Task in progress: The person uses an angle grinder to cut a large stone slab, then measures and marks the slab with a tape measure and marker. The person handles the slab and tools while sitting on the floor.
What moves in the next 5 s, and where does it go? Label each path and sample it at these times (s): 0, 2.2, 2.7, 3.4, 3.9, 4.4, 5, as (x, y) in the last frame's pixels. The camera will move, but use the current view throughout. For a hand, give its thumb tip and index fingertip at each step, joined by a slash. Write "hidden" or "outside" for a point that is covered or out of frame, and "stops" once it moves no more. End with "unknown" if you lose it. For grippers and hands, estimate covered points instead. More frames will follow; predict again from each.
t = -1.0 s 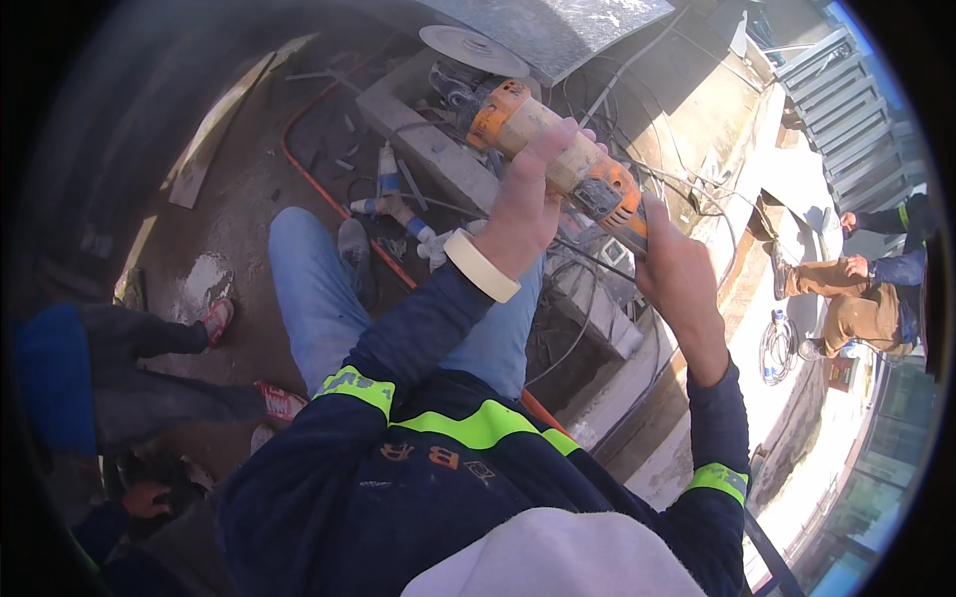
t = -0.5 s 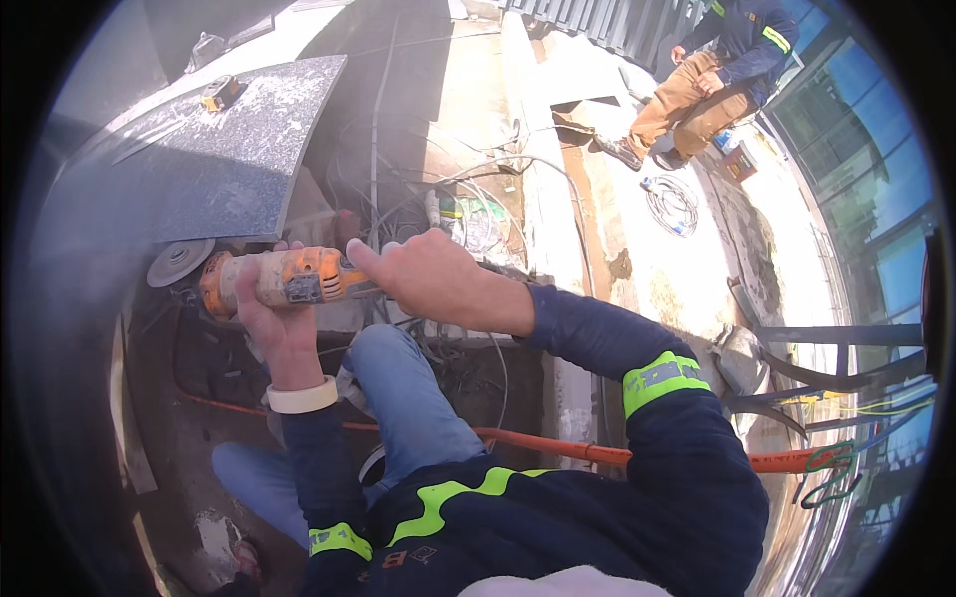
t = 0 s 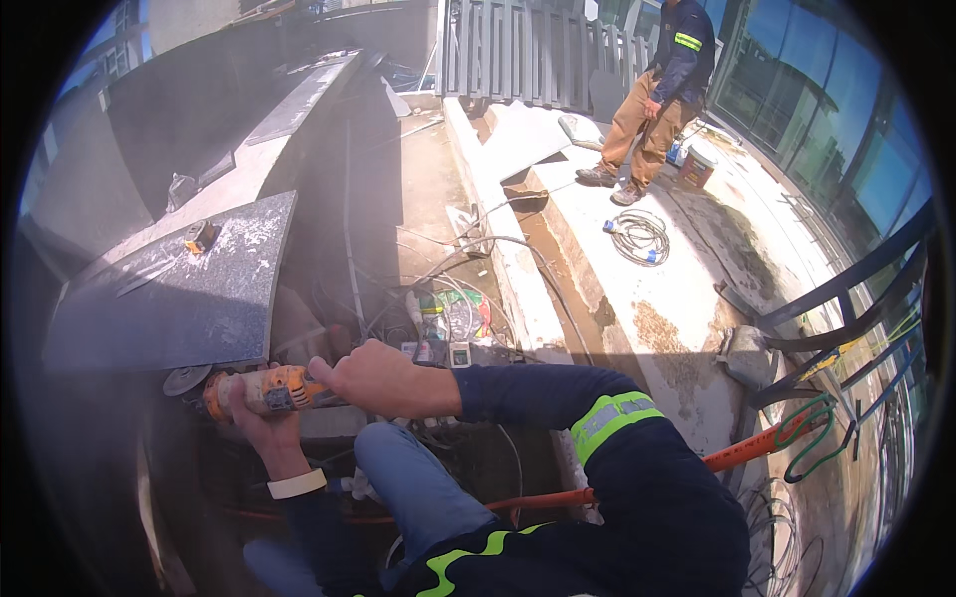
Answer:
orange angle grinder: (260, 391) (329, 385) (291, 388) (263, 388) (281, 386) stops
left hand: (235, 379)/(247, 365) (325, 373)/(331, 362) (284, 373)/(289, 365) (247, 372)/(258, 365) (268, 371)/(277, 364) (261, 371)/(270, 365) (261, 368)/(267, 363)
right hand: (345, 386)/(333, 369) (455, 362)/(415, 341) (407, 372)/(374, 352) (372, 379)/(342, 360) (392, 373)/(358, 351) (389, 370)/(358, 353) (382, 367)/(349, 349)

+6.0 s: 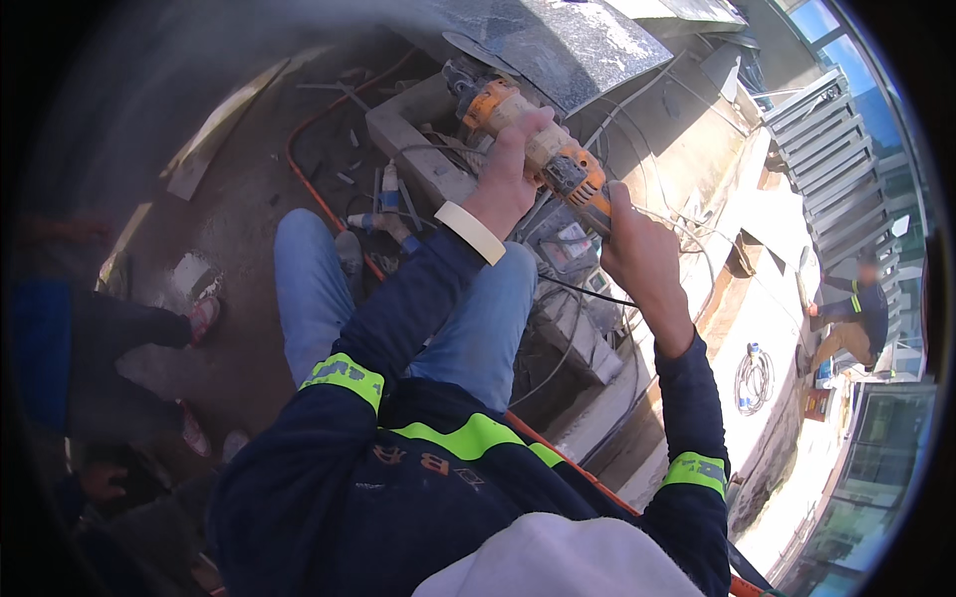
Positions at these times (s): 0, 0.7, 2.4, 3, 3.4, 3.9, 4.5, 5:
orange angle grinder: (529, 133) (546, 160) (562, 175) (544, 152) (544, 148) (574, 189) (584, 200) (565, 176)
left hand: (544, 112)/(546, 116) (568, 144)/(568, 143) (579, 157)/(577, 157) (560, 131)/(560, 134) (562, 126)/(560, 131) (600, 176)/(595, 172) (616, 197)/(605, 184) (590, 165)/(585, 160)
right hand: (614, 232)/(614, 193) (631, 260)/(632, 215) (638, 275)/(643, 231) (623, 255)/(625, 214) (627, 254)/(628, 214) (649, 292)/(657, 251) (658, 303)/(664, 266) (644, 282)/(650, 240)

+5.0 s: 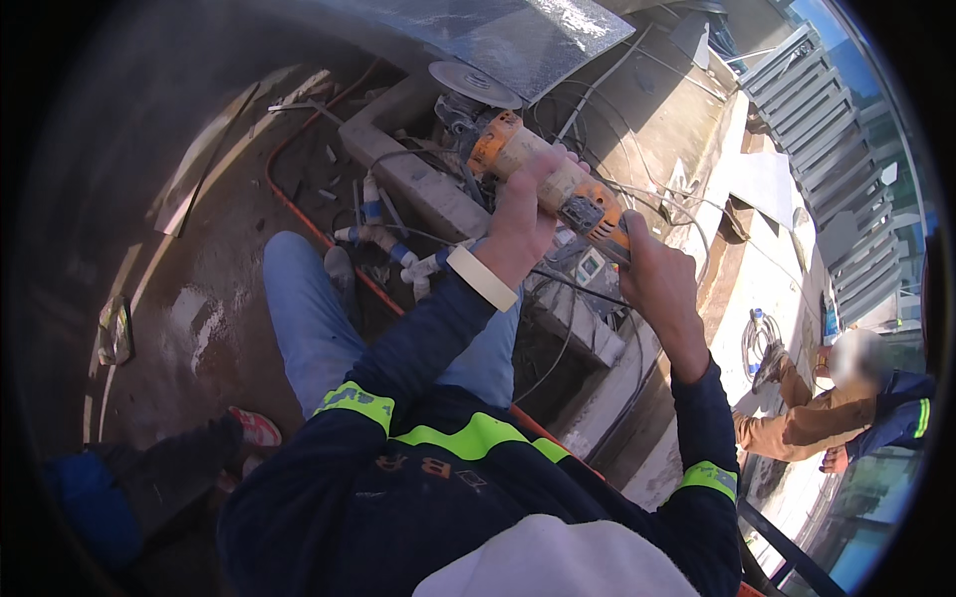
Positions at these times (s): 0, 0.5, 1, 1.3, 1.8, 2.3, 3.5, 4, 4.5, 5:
orange angle grinder: (535, 166) (513, 139) (533, 161) (512, 136) (546, 174) (520, 148) (526, 150) (540, 167) (558, 183) (551, 176)
left hand: (557, 151)/(552, 146) (526, 117)/(527, 120) (553, 146)/(549, 145) (531, 118)/(531, 122) (571, 160)/(562, 153) (537, 130)/(534, 129) (541, 130)/(537, 129) (558, 149)/(555, 146) (578, 172)/(567, 160) (569, 157)/(565, 157)
right hand: (630, 261)/(630, 219) (607, 235)/(606, 195) (626, 256)/(626, 215) (606, 231)/(604, 189) (636, 267)/(637, 223) (615, 242)/(614, 201) (618, 241)/(616, 199) (633, 260)/(633, 219) (645, 275)/(646, 237) (641, 271)/(641, 230)

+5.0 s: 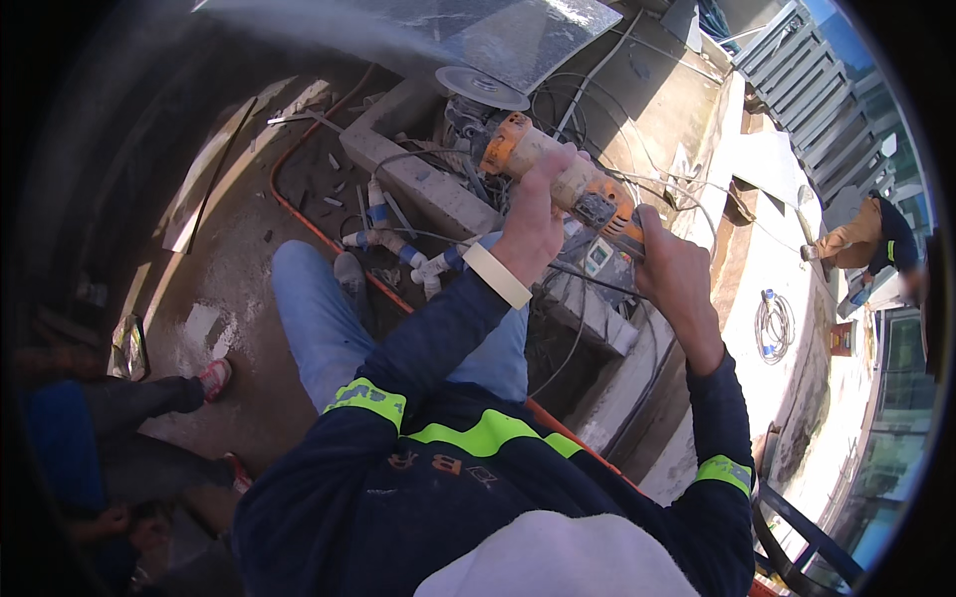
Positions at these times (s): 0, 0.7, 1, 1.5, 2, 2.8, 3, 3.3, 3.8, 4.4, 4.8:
orange angle grinder: (551, 167) (538, 154) (542, 153) (533, 156) (542, 164) (556, 175) (555, 173) (551, 171) (546, 164) (538, 159) (550, 169)
left hand: (566, 147)/(563, 147) (554, 139)/(551, 136) (559, 134)/(554, 132) (522, 122)/(530, 129) (557, 143)/(559, 146) (577, 160)/(576, 155) (577, 158)/(574, 154) (572, 155)/(569, 151) (561, 145)/(560, 147) (555, 143)/(556, 144) (572, 156)/(568, 150)
right hand: (647, 256)/(644, 215) (635, 246)/(634, 205) (631, 245)/(633, 209) (613, 242)/(621, 209) (643, 254)/(641, 220) (656, 268)/(656, 236) (655, 266)/(656, 235) (652, 264)/(652, 227) (646, 257)/(645, 221) (644, 252)/(641, 219) (653, 264)/(653, 229)

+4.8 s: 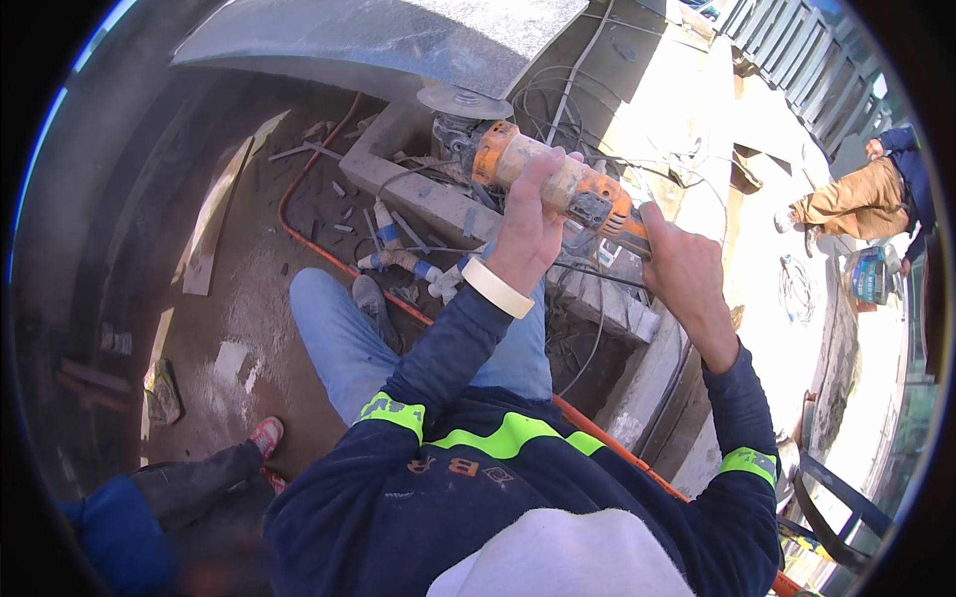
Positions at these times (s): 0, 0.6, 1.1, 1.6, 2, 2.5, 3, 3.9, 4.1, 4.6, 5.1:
orange angle grinder: (538, 172) (543, 173) (544, 174) (398, 187) (380, 199) (495, 182) (412, 167) (388, 169) (386, 169) (388, 176) (371, 158)
left hand: (556, 156)/(553, 149) (558, 157)/(559, 151) (555, 156)/(557, 152) (378, 178)/(386, 174) (345, 191)/(364, 176) (452, 210)/(456, 219) (421, 269)/(416, 262) (394, 251)/(388, 234) (393, 251)/(387, 234) (395, 254)/(391, 232) (379, 233)/(375, 227)
right hand: (656, 250)/(651, 215) (654, 255)/(649, 223) (653, 250)/(649, 219) (498, 231)/(478, 196) (455, 265)/(462, 252) (535, 250)/(541, 237) (441, 209)/(448, 201) (415, 197)/(423, 177) (411, 196)/(422, 175) (414, 199)/(426, 182) (508, 239)/(514, 222)

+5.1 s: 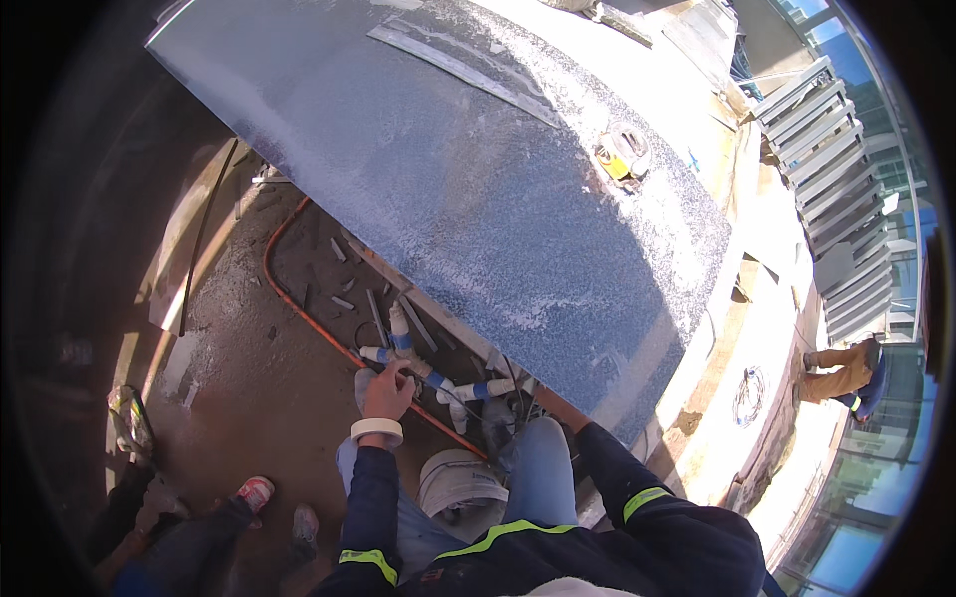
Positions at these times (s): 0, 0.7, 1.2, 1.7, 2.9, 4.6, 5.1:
orange angle grinder: (393, 250) (380, 272) (380, 272) hidden hidden hidden hidden
yellow and black tape measure: (615, 163) (594, 158) (386, 497) (419, 553) (629, 497) (726, 198) (716, 198)
thin grey stone strip: (463, 75) (463, 75) (424, 56) (476, 274) (590, 456) (665, 147) (655, 164)
left hand: (415, 385)/(407, 370) (411, 434)/(410, 402) (353, 473)/(384, 460) (405, 552)/(421, 525) (602, 497)/(627, 466) (527, 417)/(520, 415) (562, 407)/(533, 417)
right hand: (534, 385)/(540, 363) (573, 170)/(585, 125) (463, 98)/(477, 61) (490, 339)/(489, 332) (643, 541)/(639, 470) (719, 238)/(690, 185) (717, 228)/(691, 188)

